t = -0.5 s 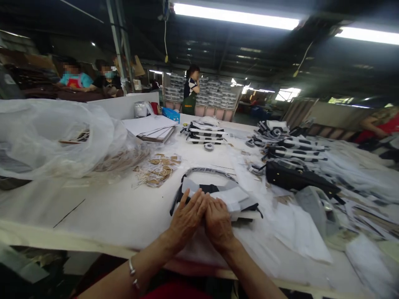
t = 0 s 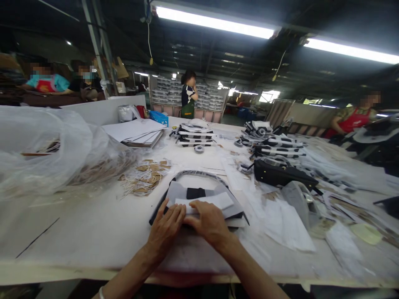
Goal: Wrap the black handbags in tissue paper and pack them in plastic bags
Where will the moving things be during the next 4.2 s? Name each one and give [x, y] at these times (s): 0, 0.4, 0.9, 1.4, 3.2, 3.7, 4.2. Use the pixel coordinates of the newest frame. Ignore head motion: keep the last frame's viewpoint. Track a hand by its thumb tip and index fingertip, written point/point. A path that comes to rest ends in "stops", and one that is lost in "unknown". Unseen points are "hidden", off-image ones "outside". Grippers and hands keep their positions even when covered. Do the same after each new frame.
right hand: [192, 210]/[192, 204] [211, 201]/[210, 194] [214, 201]/[213, 196] [182, 202]/[187, 199] [211, 235]/[208, 218] [277, 231]/[275, 230] [259, 211]/[259, 213]

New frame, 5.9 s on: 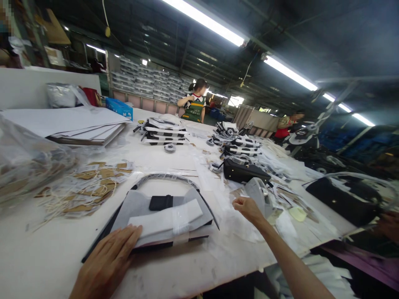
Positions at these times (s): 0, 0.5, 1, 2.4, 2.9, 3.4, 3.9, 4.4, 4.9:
black handbag wrapped in tissue: [160, 217] [160, 217] hidden [138, 186] [142, 186] [170, 211] [170, 214] [173, 210] [173, 210]
long translucent tissue strip: [229, 208] [224, 210] [221, 206] [203, 215] [169, 233] [142, 265] [159, 191] [164, 192] [163, 184]
right hand: [236, 205]/[234, 208] [231, 208]/[229, 209] [226, 205]/[223, 207] [202, 204]/[200, 203] [166, 216]/[162, 201] [156, 276]/[137, 279] [164, 186]/[166, 182] [164, 195]/[165, 185] [162, 182]/[166, 182]

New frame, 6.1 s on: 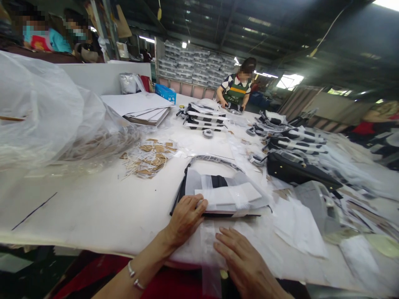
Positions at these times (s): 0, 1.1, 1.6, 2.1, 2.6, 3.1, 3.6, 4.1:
long translucent tissue strip: [208, 218] [205, 228] [206, 231] [202, 236] [199, 232] [204, 207] [205, 197] [205, 192]
left hand: [200, 212]/[207, 204] [197, 206]/[205, 196] [197, 210]/[205, 200] [198, 211]/[207, 203] [199, 215]/[204, 208] [200, 225]/[202, 215] [203, 206]/[201, 212] [202, 207]/[207, 204]
right hand: [235, 258]/[216, 248] [210, 266]/[201, 266] [226, 270]/[206, 253] [209, 266]/[198, 268] [207, 245]/[194, 249] [209, 200]/[205, 203] [204, 192]/[207, 197] [204, 192]/[207, 196]

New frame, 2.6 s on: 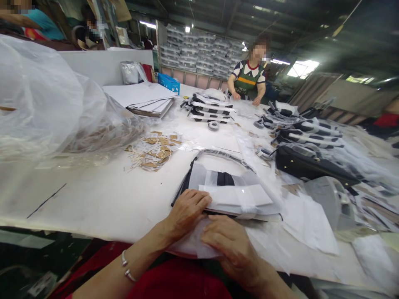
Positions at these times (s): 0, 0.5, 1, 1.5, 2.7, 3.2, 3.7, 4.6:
long translucent tissue strip: [206, 226] [211, 201] [211, 191] [211, 186] stops
left hand: [205, 208]/[211, 202] [206, 218]/[209, 209] [209, 200]/[208, 206] [209, 201]/[214, 198] unknown
right hand: [215, 240]/[202, 244] [216, 195]/[212, 197] [211, 185]/[214, 191] [210, 186]/[213, 190] [366, 206]/[366, 207] unknown

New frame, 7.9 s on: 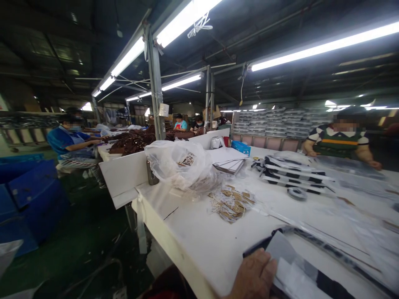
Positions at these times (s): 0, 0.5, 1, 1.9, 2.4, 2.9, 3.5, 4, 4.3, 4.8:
black handbag wrapped in tissue: [312, 276] outside outside outside [327, 298] outside outside outside outside [325, 298]
long translucent tissue strip: [290, 276] [300, 285] [300, 282] [302, 280] [297, 271] [294, 271] [298, 289] [298, 282] [297, 280] [293, 276]
left hand: outside/[274, 262] outside/[276, 263] [271, 279]/[271, 250] [259, 252]/[264, 241] outside outside [328, 280]/[321, 257] [283, 250]/[289, 246] [280, 265]/[282, 252] [271, 255]/[274, 246]

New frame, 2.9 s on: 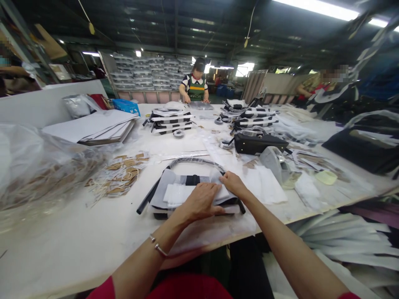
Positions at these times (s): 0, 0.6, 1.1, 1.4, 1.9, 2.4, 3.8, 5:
black handbag wrapped in tissue: [192, 192] [193, 193] [193, 193] [193, 192] [192, 191] [195, 200] [202, 207] [202, 207]
long translucent tissue strip: [176, 193] [175, 205] [176, 199] [176, 198] [175, 197] [178, 209] hidden [186, 218]
brown hang tag with string: hidden hidden hidden hidden hidden hidden [119, 168] [158, 195]
left hand: [225, 212]/[222, 189] [187, 185]/[185, 174] [164, 188]/[170, 180] [164, 200]/[167, 188] [159, 197]/[163, 187] [158, 216]/[164, 205] [126, 167]/[125, 173] [165, 184]/[166, 185]
right hand: [221, 178]/[223, 181] [211, 184]/[210, 173] [215, 197]/[213, 185] [214, 197]/[213, 185] [213, 196]/[213, 185] [218, 202]/[216, 190] [165, 186]/[165, 178] [178, 171]/[177, 176]

